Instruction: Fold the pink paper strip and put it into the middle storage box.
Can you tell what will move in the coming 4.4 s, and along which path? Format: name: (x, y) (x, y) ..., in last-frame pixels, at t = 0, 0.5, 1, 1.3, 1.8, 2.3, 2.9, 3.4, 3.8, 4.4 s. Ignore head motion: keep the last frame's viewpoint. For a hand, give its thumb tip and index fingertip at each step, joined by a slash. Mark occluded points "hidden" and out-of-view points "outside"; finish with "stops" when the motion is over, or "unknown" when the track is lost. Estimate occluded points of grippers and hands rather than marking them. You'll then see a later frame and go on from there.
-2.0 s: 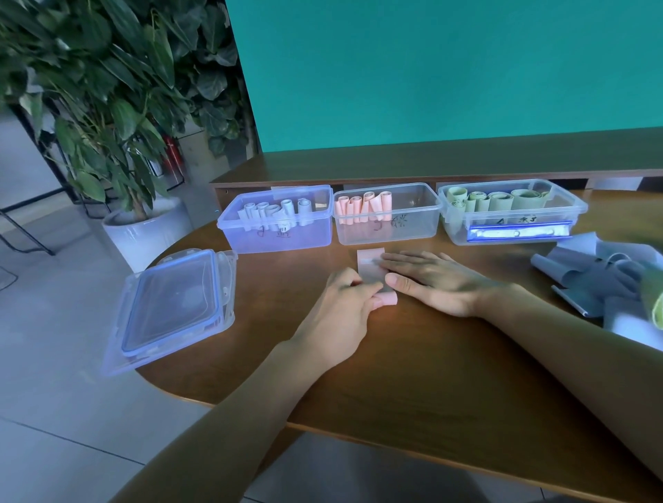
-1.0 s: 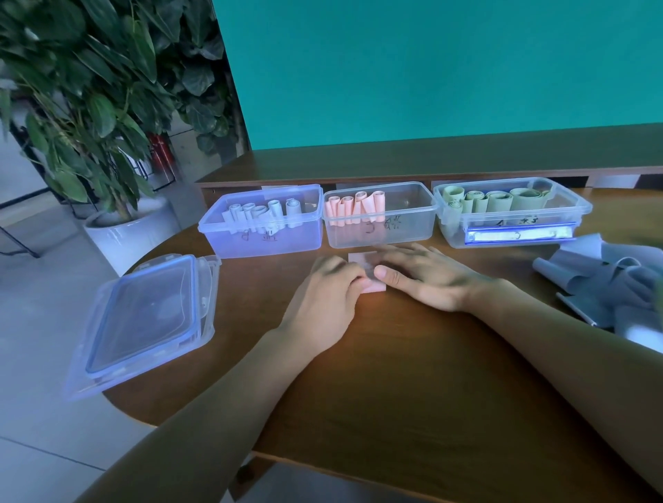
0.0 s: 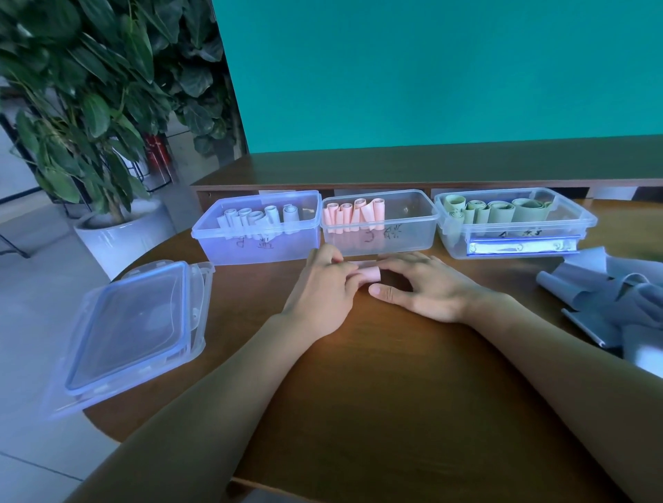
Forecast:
pink paper strip: (369, 274) (367, 271) (362, 264) (367, 273) (367, 266) (369, 262) (403, 198) (395, 206) (391, 212) (390, 211)
left hand: (358, 269)/(359, 260) (359, 264)/(356, 262) (353, 262)/(356, 250) (359, 266)/(366, 255) (364, 268)/(370, 253) (370, 267)/(368, 248) (369, 234)/(349, 200) (362, 228)/(351, 210) stops
right hand: (373, 284)/(366, 263) (375, 279)/(370, 264) (374, 268)/(368, 256) (380, 269)/(372, 269) (377, 271)/(369, 259) (378, 260)/(374, 250) (411, 188)/(407, 192) (402, 198)/(401, 192) (393, 203)/(390, 200) (399, 204)/(397, 195)

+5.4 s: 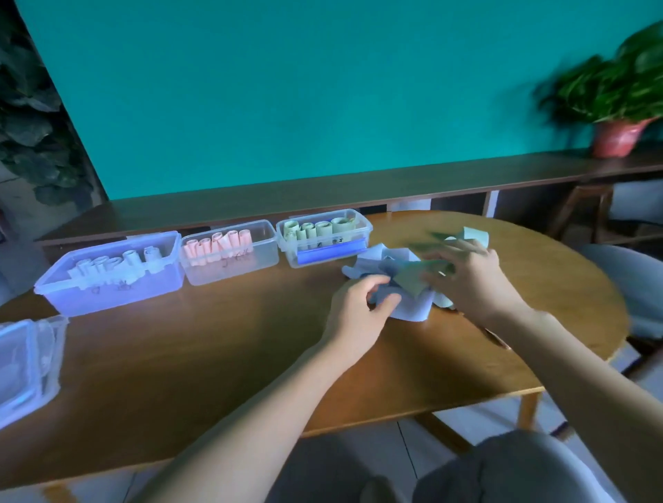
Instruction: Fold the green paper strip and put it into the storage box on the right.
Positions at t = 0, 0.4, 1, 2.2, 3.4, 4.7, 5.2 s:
green paper strip: (416, 275) (438, 283) (446, 216) (268, 355) (241, 357) (243, 354) (242, 352)
left hand: (395, 295)/(390, 279) (428, 281)/(416, 260) (351, 148)/(350, 156) (213, 283)/(213, 273) (261, 426)/(254, 406) (264, 420)/(266, 413) (267, 413)/(257, 409)
right hand: (424, 270)/(424, 261) (443, 266)/(438, 263) (395, 168)/(398, 169) (227, 294)/(226, 300) (271, 432)/(272, 412) (278, 407)/(272, 409) (275, 402)/(275, 405)

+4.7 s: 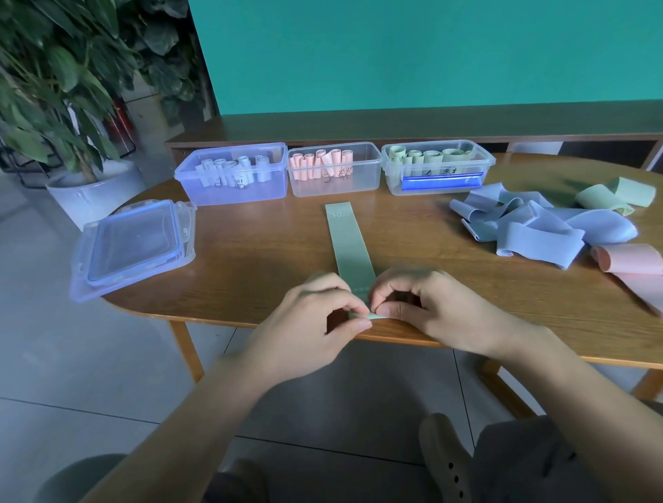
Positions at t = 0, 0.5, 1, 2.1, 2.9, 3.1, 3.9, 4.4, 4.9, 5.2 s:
green paper strip: (351, 255) (351, 253) (350, 252) (348, 246) (347, 239) (346, 235) (346, 228) (345, 223) (343, 221) (343, 217)
left hand: (365, 318)/(365, 313) (368, 312)/(358, 308) (360, 298)/(362, 298) (354, 283)/(354, 280) (352, 270)/(350, 267) (352, 267)/(352, 260) (351, 252)/(351, 249) (349, 243)/(349, 241) (344, 235)/(344, 230) (342, 227)/(342, 219)
right hand: (379, 310)/(373, 311) (375, 306)/(374, 309) (370, 296)/(381, 301) (369, 280)/(365, 280) (367, 279)/(364, 269) (367, 270)/(362, 265) (364, 253)/(356, 247) (361, 245)/(352, 240) (359, 233)/(351, 230) (355, 231)/(349, 227)

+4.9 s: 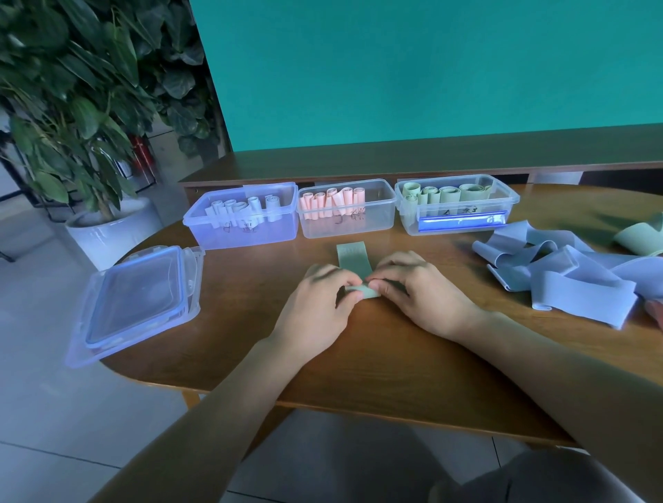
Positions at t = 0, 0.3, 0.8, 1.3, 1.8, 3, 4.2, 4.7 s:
green paper strip: (356, 271) (356, 266) (354, 262) (354, 258) (349, 253) (347, 239) (434, 192) (470, 154)
left hand: (358, 287)/(358, 280) (356, 278)/(356, 267) (354, 272)/(352, 256) (348, 257)/(348, 249) (350, 253)/(349, 241) (349, 243)/(350, 230) (427, 202)/(431, 209) (428, 181)/(427, 177)
right hand: (374, 284)/(365, 279) (370, 281)/(363, 275) (367, 275)/(361, 263) (366, 260)/(358, 253) (363, 251)/(355, 243) (358, 239)/(351, 233) (443, 200)/(438, 189) (476, 159)/(480, 152)

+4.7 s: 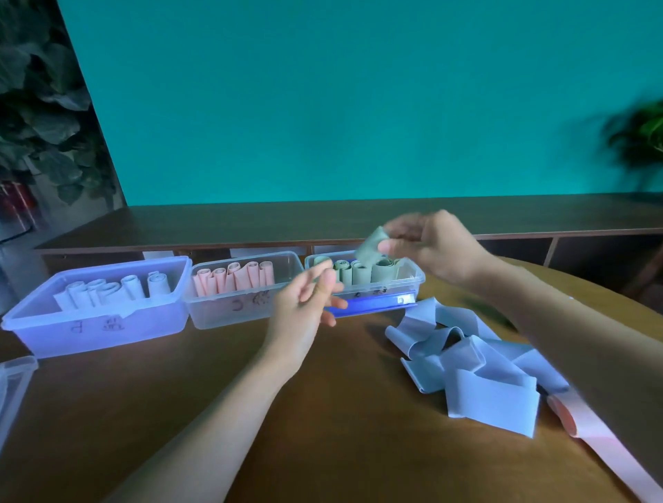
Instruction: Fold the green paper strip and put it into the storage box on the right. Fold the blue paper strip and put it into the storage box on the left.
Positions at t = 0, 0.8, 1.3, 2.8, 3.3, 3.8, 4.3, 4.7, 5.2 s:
green paper strip: (371, 247) (337, 276) stops
blue paper strip: (493, 397) (493, 397) (493, 397) (479, 394) (479, 402) (406, 433) outside outside hidden
left hand: (331, 273)/(332, 264) (304, 289)/(304, 281) (307, 289)/(307, 281) (469, 397)/(455, 371) (453, 405)/(447, 377) (360, 407)/(359, 361) (234, 367)/(232, 353) (83, 318)/(82, 245) unknown
right hand: (379, 249)/(382, 240) (334, 282)/(350, 278) (330, 282)/(347, 282) (495, 414)/(490, 383) (493, 424)/(487, 397) (392, 392)/(399, 409) (286, 397)/(283, 402) (166, 368)/(168, 371) unknown

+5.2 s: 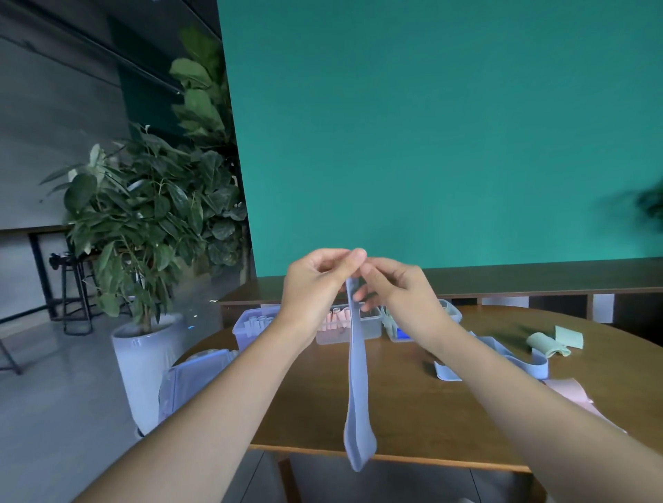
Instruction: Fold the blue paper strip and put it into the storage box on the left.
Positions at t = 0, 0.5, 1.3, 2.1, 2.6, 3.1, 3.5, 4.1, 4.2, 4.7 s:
blue paper strip: (358, 373) (366, 338) (362, 416) (360, 400) (355, 390) stops
left hand: (358, 252)/(355, 256) (348, 246)/(355, 248) (342, 338)/(344, 336) (340, 364)/(339, 357) (357, 433)/(356, 427) (360, 439)/(355, 438) (356, 429)/(349, 430) (361, 440)/(361, 437) (360, 439)/(359, 437) (356, 427)/(351, 429)
right hand: (367, 266)/(351, 269) (367, 251)/(361, 253) (356, 338)/(356, 341) (364, 363)/(365, 356) (366, 439)/(368, 434) (369, 444)/(370, 441) (368, 431)/(378, 435) (374, 436)/(368, 438) (373, 444)/(368, 440) (369, 429)/(379, 431)

